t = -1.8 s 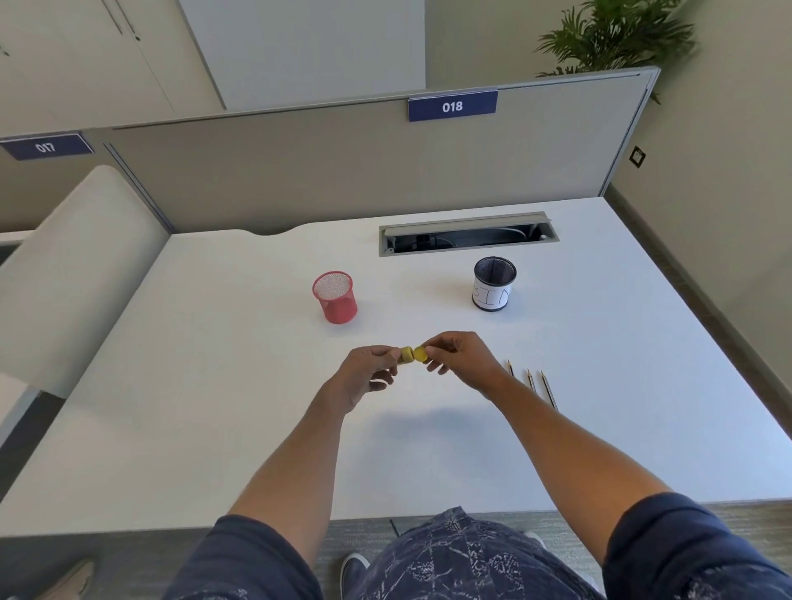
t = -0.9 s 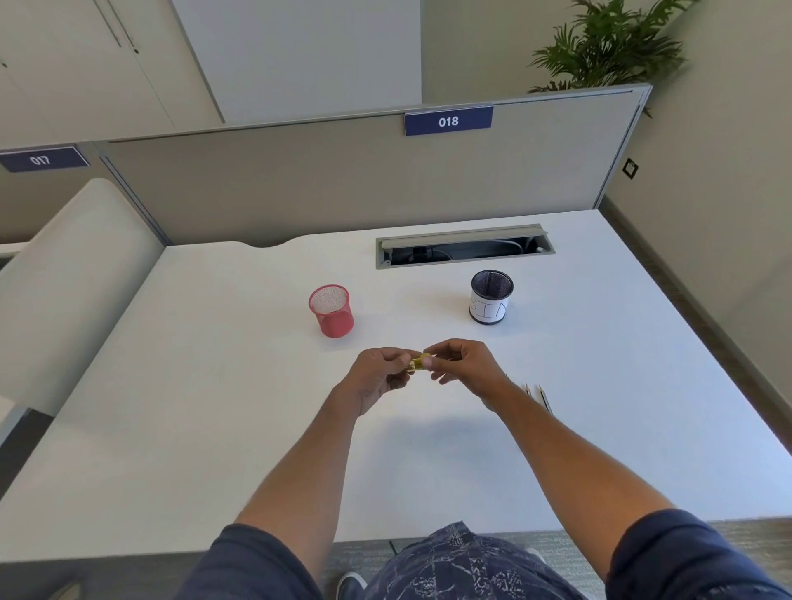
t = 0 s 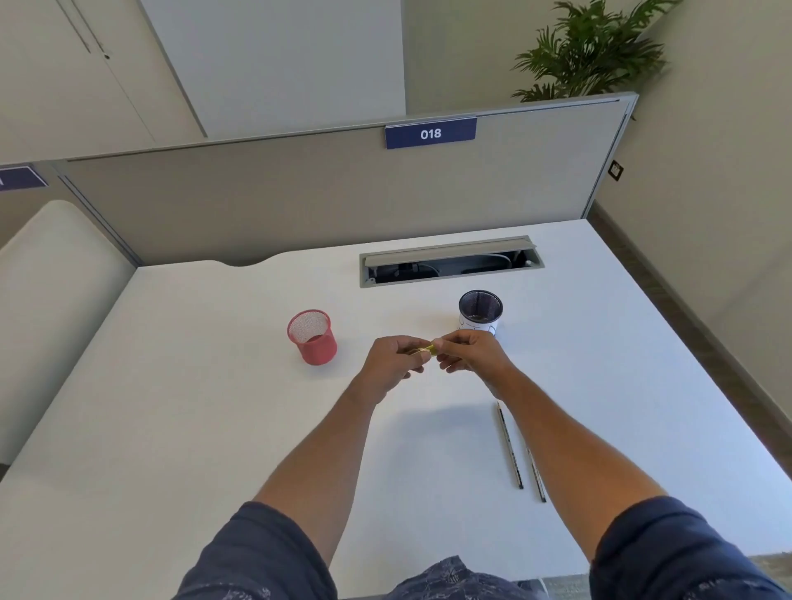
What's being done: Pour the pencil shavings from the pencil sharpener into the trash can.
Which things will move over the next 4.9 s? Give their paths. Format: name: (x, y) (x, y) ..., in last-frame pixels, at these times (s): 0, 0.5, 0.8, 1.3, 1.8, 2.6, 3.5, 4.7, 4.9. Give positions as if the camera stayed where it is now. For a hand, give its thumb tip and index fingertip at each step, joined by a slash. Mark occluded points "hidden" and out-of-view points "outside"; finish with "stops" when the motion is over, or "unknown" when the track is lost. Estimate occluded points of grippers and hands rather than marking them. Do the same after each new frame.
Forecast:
yellow pencil sharpener: (428, 350) (467, 309) (472, 298) (473, 298) (471, 298) (474, 293) (473, 294) (451, 307) (439, 314)
left hand: (429, 356)/(430, 348) (465, 305)/(466, 310) (465, 294)/(469, 304) (468, 292)/(476, 297) (459, 293)/(462, 293) (480, 283)/(468, 295) (471, 292)/(468, 290) (440, 309)/(445, 305) (430, 316)/(435, 315)
right hand: (435, 343)/(436, 350) (473, 295)/(473, 309) (479, 284)/(478, 300) (480, 286)/(480, 300) (482, 287)/(487, 300) (487, 293)/(491, 287) (487, 290)/(489, 283) (462, 311)/(459, 298) (450, 314)/(447, 304)

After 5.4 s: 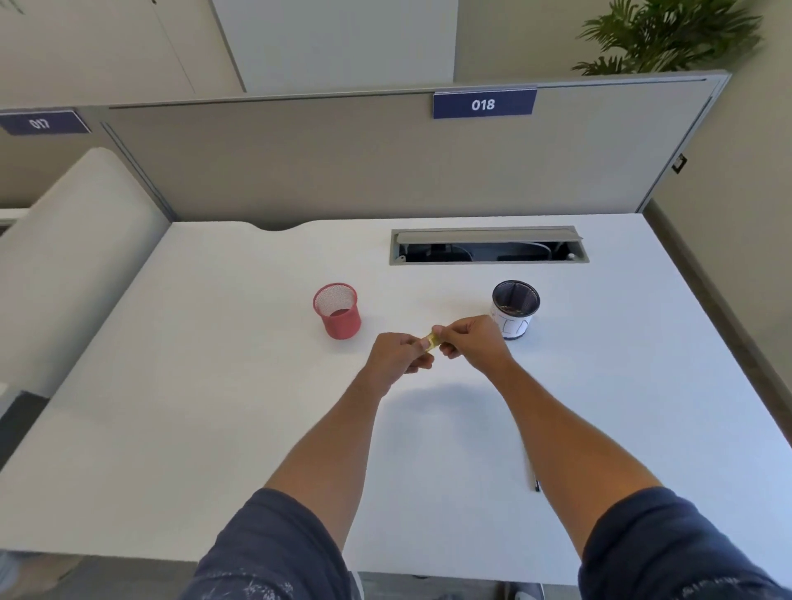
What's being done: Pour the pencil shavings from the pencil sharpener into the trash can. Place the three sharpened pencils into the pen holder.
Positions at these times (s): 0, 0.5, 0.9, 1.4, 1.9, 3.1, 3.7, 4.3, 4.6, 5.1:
yellow pencil sharpener: (431, 341) (416, 428) (419, 433) (419, 430) (415, 425) stops
single dark pencil: (532, 473) (532, 473) (532, 473) (532, 473) (532, 473) (476, 400) (339, 255) (332, 282) (337, 286) (329, 291)
pair of dark pencils: (561, 456) (561, 456) (561, 456) (561, 456) (561, 456) (525, 435) (442, 332) (367, 277) (358, 280) (355, 282)
left hand: (430, 343)/(429, 354) (421, 426)/(408, 434) (409, 426)/(410, 442) (422, 410)/(412, 422) (533, 431)/(508, 441) (476, 404)/(473, 404) (338, 270)/(334, 272) (332, 294)/(330, 296) (338, 300)/(335, 302) (332, 299)/(328, 293)
right hand: (433, 330)/(438, 345) (417, 405)/(419, 409) (418, 411)/(422, 411) (427, 391)/(438, 392) (555, 418)/(558, 416) (530, 418)/(530, 416) (441, 312)/(444, 308) (375, 256)/(381, 256) (368, 262)/(374, 264) (366, 265)/(371, 267)

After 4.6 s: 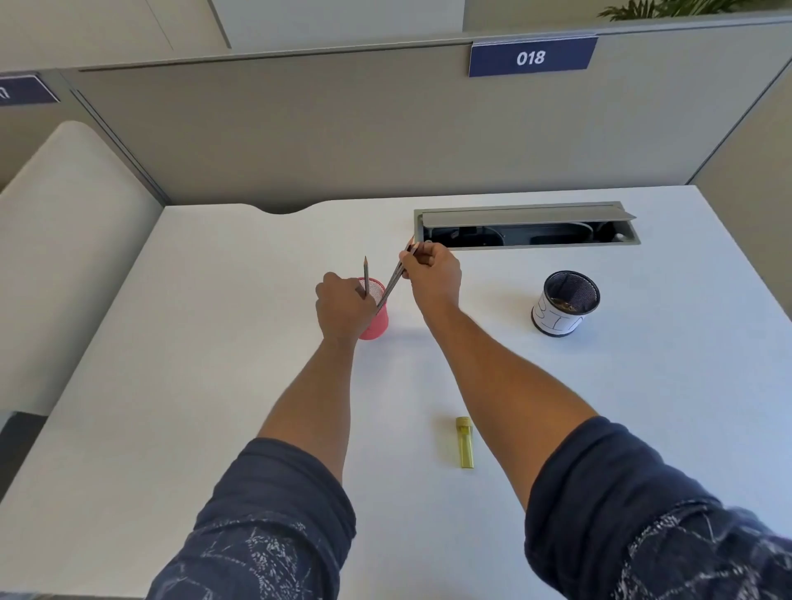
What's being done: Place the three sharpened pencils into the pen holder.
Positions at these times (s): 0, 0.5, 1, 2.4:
pair of dark pencils: (395, 278) (390, 281) (386, 292) (371, 291)
left hand: (368, 299)/(364, 302) (363, 299)/(355, 291) (366, 314)/(350, 296) (371, 318)/(357, 298)
right hand: (404, 256)/(410, 257) (401, 259)/(406, 261) (397, 270)/(402, 270) (379, 286)/(381, 281)

